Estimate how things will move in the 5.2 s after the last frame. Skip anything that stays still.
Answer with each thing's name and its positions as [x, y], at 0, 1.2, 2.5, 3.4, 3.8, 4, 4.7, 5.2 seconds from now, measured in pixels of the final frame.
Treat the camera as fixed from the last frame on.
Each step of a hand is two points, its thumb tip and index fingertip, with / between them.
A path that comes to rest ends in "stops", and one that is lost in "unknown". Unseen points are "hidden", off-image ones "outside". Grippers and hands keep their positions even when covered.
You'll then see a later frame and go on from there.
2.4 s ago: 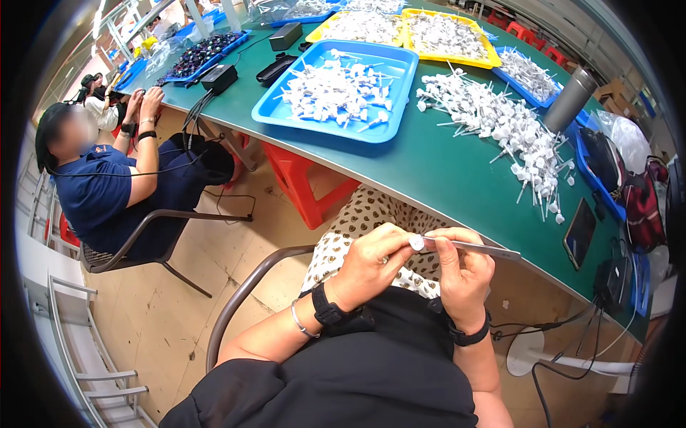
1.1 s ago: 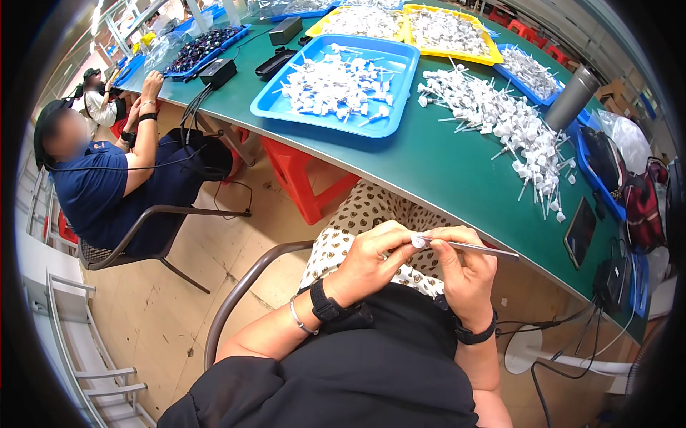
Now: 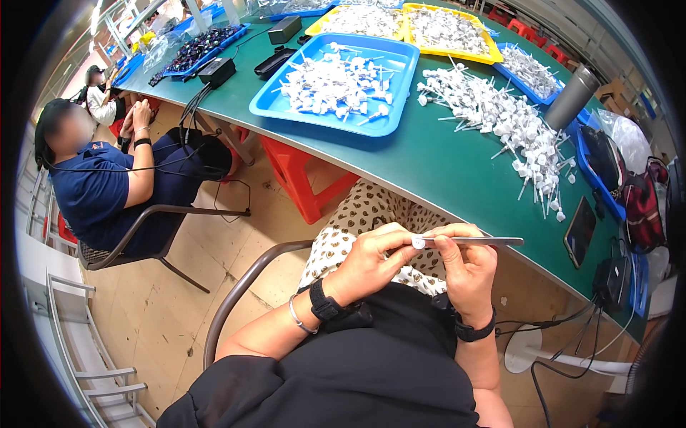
metal tweezers: [474, 241] [471, 243] [467, 244] [466, 242] [469, 241] [462, 242] [492, 238] [506, 235]
white plastic part with stem: [418, 242] [418, 244] [411, 237] [411, 240] [412, 239] [411, 243] [410, 235] [414, 209]
left hand: [415, 251]/[421, 241] [416, 251]/[421, 241] [407, 246]/[412, 236] [407, 248]/[412, 237] [407, 248]/[413, 237] [409, 248]/[414, 239] [408, 243]/[418, 234] [417, 210]/[425, 221]
right hand: [437, 235]/[435, 235] [434, 238]/[434, 237] [428, 239]/[427, 232] [430, 235]/[427, 234] [433, 234]/[429, 234] [429, 237]/[429, 237] [462, 230]/[463, 222] [480, 226]/[480, 218]

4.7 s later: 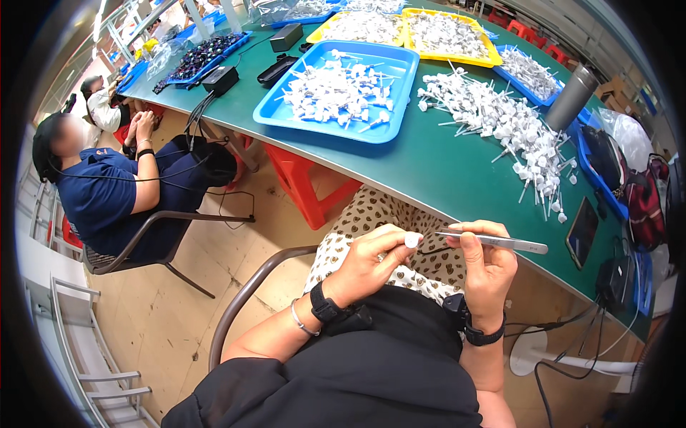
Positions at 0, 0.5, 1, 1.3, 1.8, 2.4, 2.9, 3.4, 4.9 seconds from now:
metal tweezers: [492, 241] [506, 237] [506, 237] [517, 238] [516, 237] [580, 240] [578, 240] [516, 228] [477, 243]
white plastic part with stem: [412, 240] [415, 214] [415, 207] [412, 227] [412, 233] [434, 103] hidden hidden hidden
white plastic part with stem: hidden hidden hidden hidden hidden hidden hidden [447, 227] [416, 243]
left hand: [410, 247]/[420, 238] [418, 214]/[426, 226] [414, 205]/[420, 221] [412, 237]/[419, 228] [411, 237]/[417, 232] [423, 105]/[423, 92] [406, 100]/[405, 101] [448, 231]/[455, 204] [414, 251]/[420, 246]
right hand: [462, 234]/[464, 226] [480, 229]/[480, 222] [479, 228]/[480, 221] [491, 229]/[490, 221] [494, 229]/[493, 221] [574, 229]/[564, 220] [570, 227]/[562, 217] [503, 221]/[495, 216] [443, 237]/[440, 232]

